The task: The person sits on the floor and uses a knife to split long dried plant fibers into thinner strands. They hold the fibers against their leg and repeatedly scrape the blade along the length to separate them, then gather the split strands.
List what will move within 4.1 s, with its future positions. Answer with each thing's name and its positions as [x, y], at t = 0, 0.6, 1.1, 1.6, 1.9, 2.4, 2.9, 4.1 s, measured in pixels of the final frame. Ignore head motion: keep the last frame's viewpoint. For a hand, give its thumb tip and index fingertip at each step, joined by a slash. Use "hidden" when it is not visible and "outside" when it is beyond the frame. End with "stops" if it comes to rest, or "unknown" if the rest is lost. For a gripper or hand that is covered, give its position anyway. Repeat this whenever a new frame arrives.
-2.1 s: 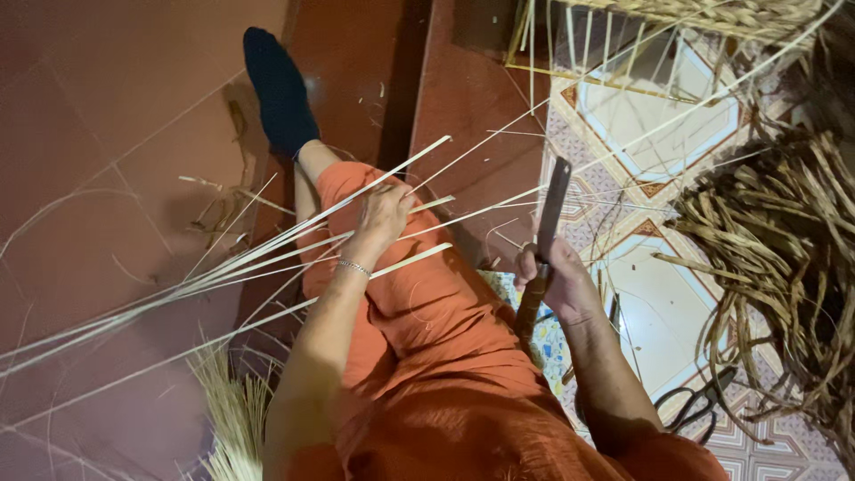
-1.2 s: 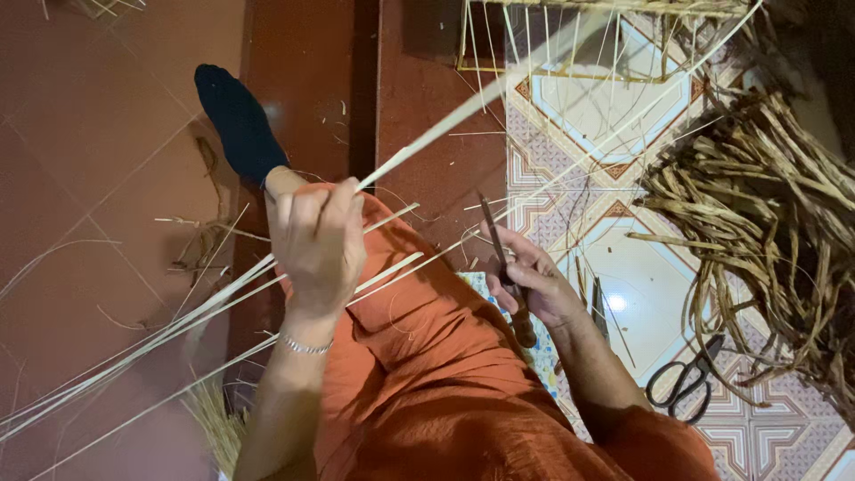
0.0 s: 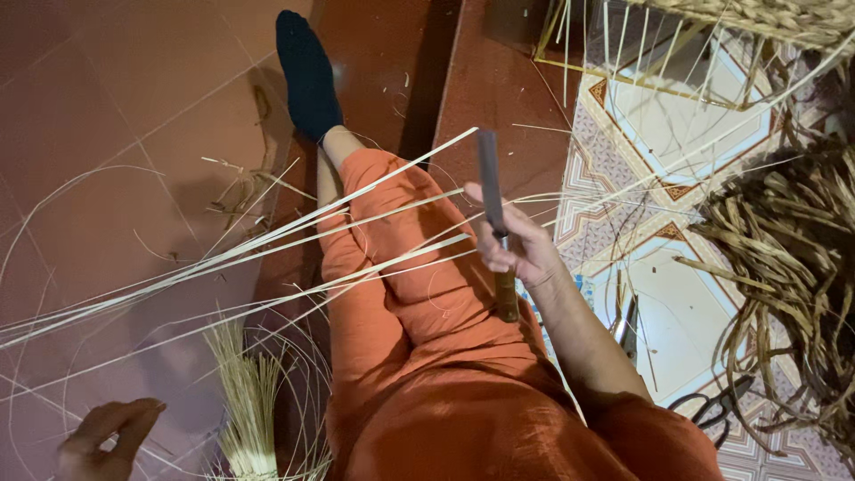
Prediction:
wooden-handled knife: [498, 227] [470, 253] [478, 257] [484, 281] [499, 271] [514, 290] [519, 297] [504, 313]
long pale fiber strip: [354, 283] [357, 282] [334, 299] [367, 306] [369, 296] [374, 291] [353, 298] [339, 282]
left hand: [159, 399]/[159, 387] [211, 328]/[195, 302] [347, 299]/[354, 296] [398, 312]/[391, 280] [428, 267]/[428, 261] [448, 274]/[449, 270] [465, 283]/[463, 275] [466, 297]/[455, 295]
right hand: [506, 210]/[470, 192] [463, 236]/[439, 244] [476, 243]/[446, 239] [480, 263]/[454, 254] [500, 262]/[479, 223] [519, 283]/[489, 247] [533, 283]/[480, 270] [523, 304]/[472, 298]

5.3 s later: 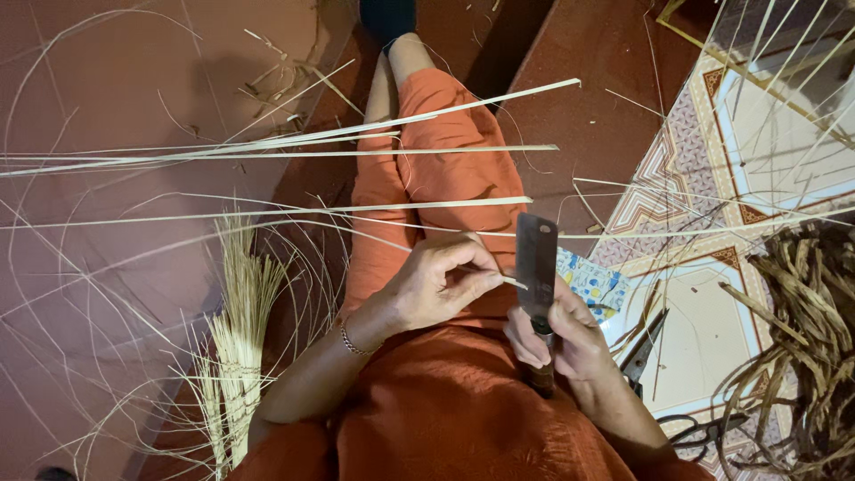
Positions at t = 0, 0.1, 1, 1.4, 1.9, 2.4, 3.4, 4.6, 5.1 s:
wooden-handled knife: [538, 307] [537, 308] [532, 307] [528, 303] [531, 297] [533, 298] [520, 290] [555, 332] [561, 365]
long pale fiber strip: [381, 240] [381, 242] [378, 246] [378, 253] [378, 262] [379, 262] [385, 254] [359, 270] [363, 297]
left hand: [498, 281]/[490, 274] [498, 282]/[491, 275] [501, 280]/[489, 278] [501, 280]/[489, 276] [489, 277]/[482, 274] [491, 283]/[480, 282] [508, 279]/[486, 270] [467, 336]/[473, 337] [464, 468]/[471, 462]
right hand: [563, 306]/[513, 274] [563, 304]/[509, 282] [555, 301]/[510, 282] [550, 297]/[506, 280] [555, 291]/[510, 279] [554, 288]/[503, 276] [536, 278]/[510, 283] [571, 303]/[505, 329] unknown

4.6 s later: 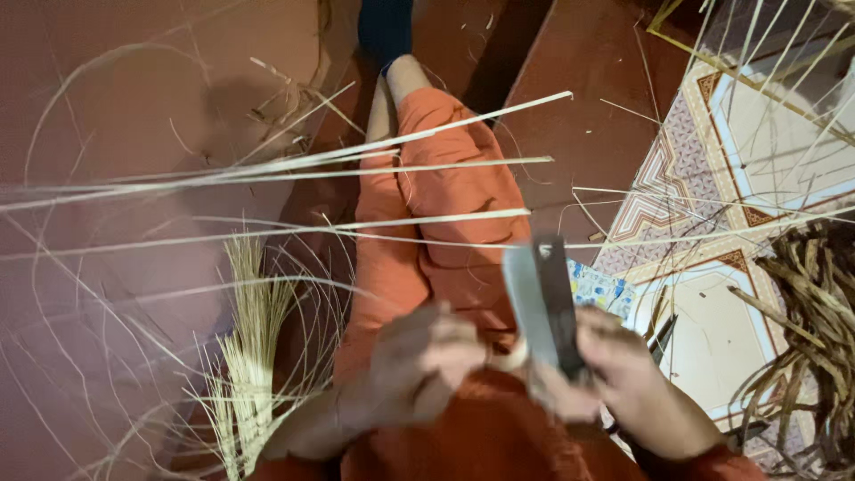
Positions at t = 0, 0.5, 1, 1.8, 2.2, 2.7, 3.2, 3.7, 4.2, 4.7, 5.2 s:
wooden-handled knife: [558, 347] [566, 381] [574, 418] [545, 259] [542, 231] [543, 329] [531, 267] [522, 232] [531, 205] [546, 186] [549, 182]
long pale fiber strip: [361, 291] [363, 320] [368, 330] [378, 309] [383, 292] [375, 283] [384, 252] [382, 253] [377, 251] [385, 234] [383, 231]
left hand: [471, 354]/[477, 354] outside outside/[474, 463] [489, 363]/[481, 352] [477, 319]/[472, 319] [475, 314]/[466, 305] [465, 287]/[462, 281] [464, 260]/[462, 260] [464, 239]/[467, 236] [451, 212]/[455, 211] [414, 215]/[422, 235]

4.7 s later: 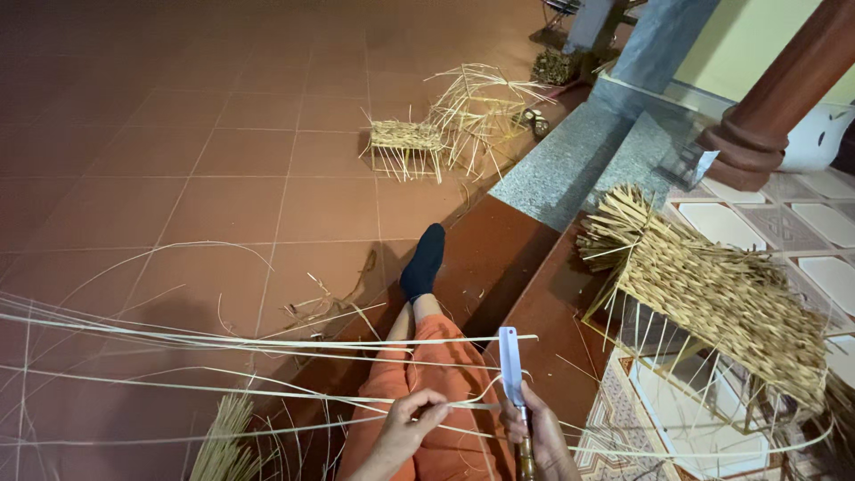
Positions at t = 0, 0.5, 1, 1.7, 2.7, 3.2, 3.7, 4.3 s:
wooden-handled knife: [518, 405] [520, 403] [525, 400] [513, 463] outside outside outside outside
long pale fiber strip: [401, 413] [404, 406] [403, 384] [445, 431] [462, 452] outside outside outside
left hand: [455, 402]/[457, 405] [437, 392]/[436, 411] [443, 368]/[447, 371] [484, 430]/[481, 429] [469, 461]/[468, 448] outside outside outside
right hand: [518, 366]/[500, 382] [518, 358]/[502, 372] [536, 360]/[515, 371] [531, 456]/[493, 430] [549, 474]/[505, 462] [487, 348]/[457, 389] [480, 219]/[438, 229] outside

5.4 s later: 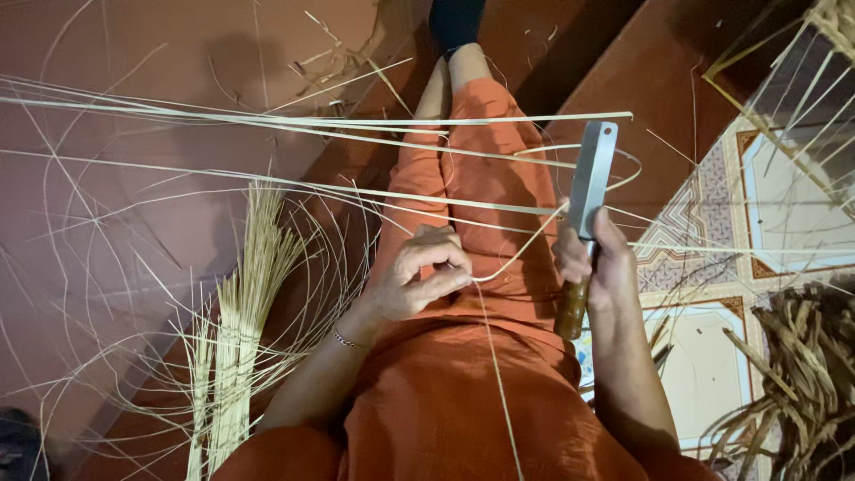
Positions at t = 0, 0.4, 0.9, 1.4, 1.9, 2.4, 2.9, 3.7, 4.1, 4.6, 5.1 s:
wooden-handled knife: [581, 234] [588, 233] [541, 290] [536, 253] [556, 233] [567, 226] [540, 247] [551, 287] [551, 287] [572, 299] [550, 300]
long pale fiber strip: [473, 279] [473, 268] [472, 256] [476, 248] [460, 227] [444, 213] [484, 209] [528, 264] [524, 264] [526, 275] [530, 284]
left hand: [468, 280]/[462, 280] [469, 268]/[467, 267] [472, 257]/[465, 254] [478, 237]/[475, 246] [467, 226]/[467, 225] [456, 203]/[457, 201] [487, 207]/[487, 203] [525, 267]/[523, 260] [520, 270]/[519, 260] [521, 277]/[524, 273] [527, 285]/[524, 277]
right hand: [605, 207]/[563, 205] [616, 206]/[570, 198] [560, 278]/[512, 276] [548, 226]/[508, 226] [567, 193]/[521, 197] [585, 178]/[551, 186] [556, 225]/[522, 229] [574, 289]/[532, 278] [582, 290]/[540, 272] [597, 307]/[539, 274] [577, 309]/[535, 277]

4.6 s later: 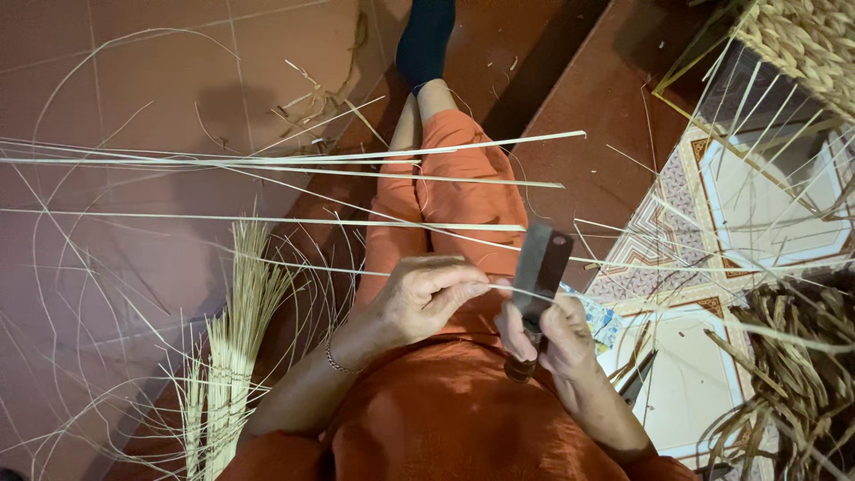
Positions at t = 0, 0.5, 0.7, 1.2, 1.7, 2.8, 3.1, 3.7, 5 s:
wooden-handled knife: [532, 305] [512, 307] [553, 303] [532, 309] [514, 310] [508, 314] [526, 302] [501, 312] [495, 309]
long pale fiber strip: [488, 285] [493, 294] [481, 281] [487, 292] [493, 298] [489, 303] [478, 288] stops
left hand: [482, 287]/[485, 283] [490, 295]/[488, 288] [478, 286]/[478, 279] [481, 292]/[483, 290] [488, 300]/[487, 294] [483, 304]/[484, 303] [468, 295]/[471, 289] [470, 303]/[473, 300] [471, 295]/[472, 296]
right hand: [555, 310]/[500, 283] [536, 314]/[498, 286] [573, 304]/[527, 286] [560, 307]/[509, 290] [540, 309]/[499, 290] [537, 315]/[495, 290] [548, 302]/[501, 291] [526, 310]/[479, 299] [516, 301]/[481, 294]

